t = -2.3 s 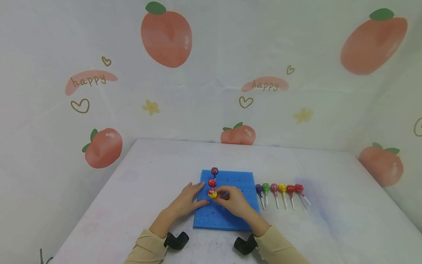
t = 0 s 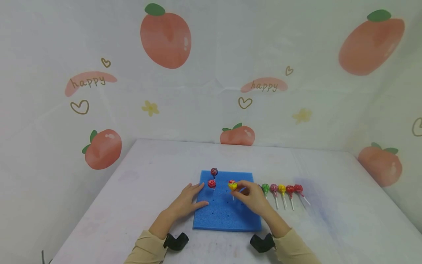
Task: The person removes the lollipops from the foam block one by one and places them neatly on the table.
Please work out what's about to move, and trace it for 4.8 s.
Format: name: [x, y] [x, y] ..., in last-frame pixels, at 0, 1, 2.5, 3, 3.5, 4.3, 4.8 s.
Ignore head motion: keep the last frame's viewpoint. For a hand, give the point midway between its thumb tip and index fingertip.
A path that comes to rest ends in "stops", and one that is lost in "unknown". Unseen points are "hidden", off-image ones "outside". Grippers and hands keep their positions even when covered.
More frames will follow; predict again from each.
yellow lollipop with red and white top: [233, 186] [244, 184] [264, 180] [273, 180] [285, 179] [303, 177] [312, 177]
right hand: [230, 193] [242, 192] [262, 187] [270, 188] [283, 188] [303, 186] [310, 186]

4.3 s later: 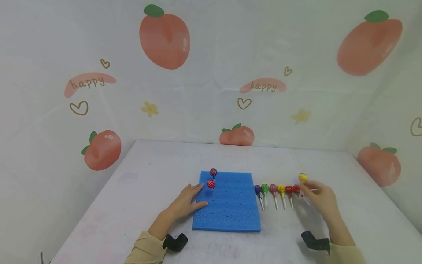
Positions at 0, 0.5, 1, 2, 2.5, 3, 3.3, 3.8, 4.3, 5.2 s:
yellow lollipop with red and white top: [303, 177] [311, 178] [312, 181] [309, 187] [307, 188] stops
right hand: [302, 186] [310, 186] [313, 189] [310, 194] [309, 195] [308, 197] [308, 198] [308, 199] [308, 198] [309, 194]

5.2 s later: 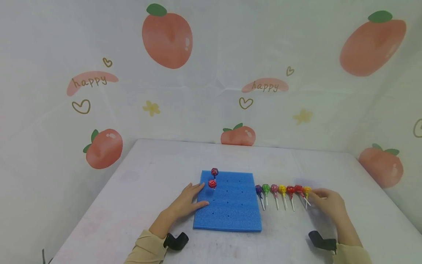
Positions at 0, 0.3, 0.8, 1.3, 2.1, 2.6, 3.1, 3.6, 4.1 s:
right hand: [310, 194] [301, 188] [267, 183] [236, 187] [214, 191] [212, 190] [210, 189] [210, 189] [213, 185]

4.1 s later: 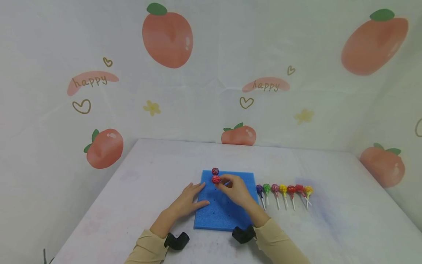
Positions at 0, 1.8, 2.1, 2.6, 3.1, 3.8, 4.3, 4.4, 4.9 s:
pink-red patterned lollipop: [216, 180] [237, 180] [242, 179] [249, 180] [256, 181] [268, 179] [274, 179] [276, 179] [286, 177]
right hand: [213, 185] [235, 186] [240, 186] [248, 186] [255, 188] [267, 187] [273, 187] [275, 187] [285, 185]

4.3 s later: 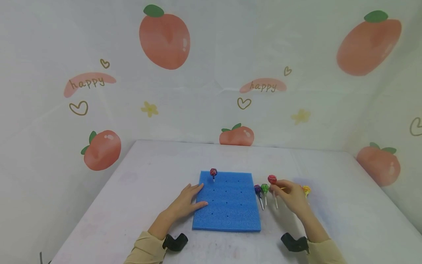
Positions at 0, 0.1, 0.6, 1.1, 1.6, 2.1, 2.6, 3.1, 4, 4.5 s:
pink-red patterned lollipop: [272, 179] [274, 179] [284, 177] [290, 176] [300, 175] [309, 176] [312, 179] [314, 182] [314, 186] [314, 188]
right hand: [271, 187] [273, 187] [283, 185] [290, 184] [299, 182] [309, 183] [313, 186] [315, 189] [315, 193] [315, 195]

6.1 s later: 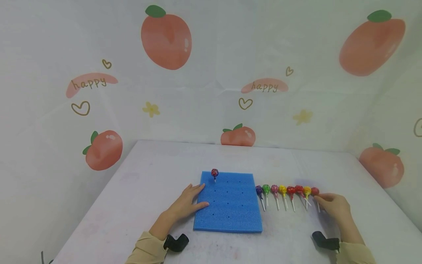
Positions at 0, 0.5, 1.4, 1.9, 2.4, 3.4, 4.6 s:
right hand: [318, 199] [318, 198] [317, 191] [308, 183] [285, 181] [229, 181] [213, 178]

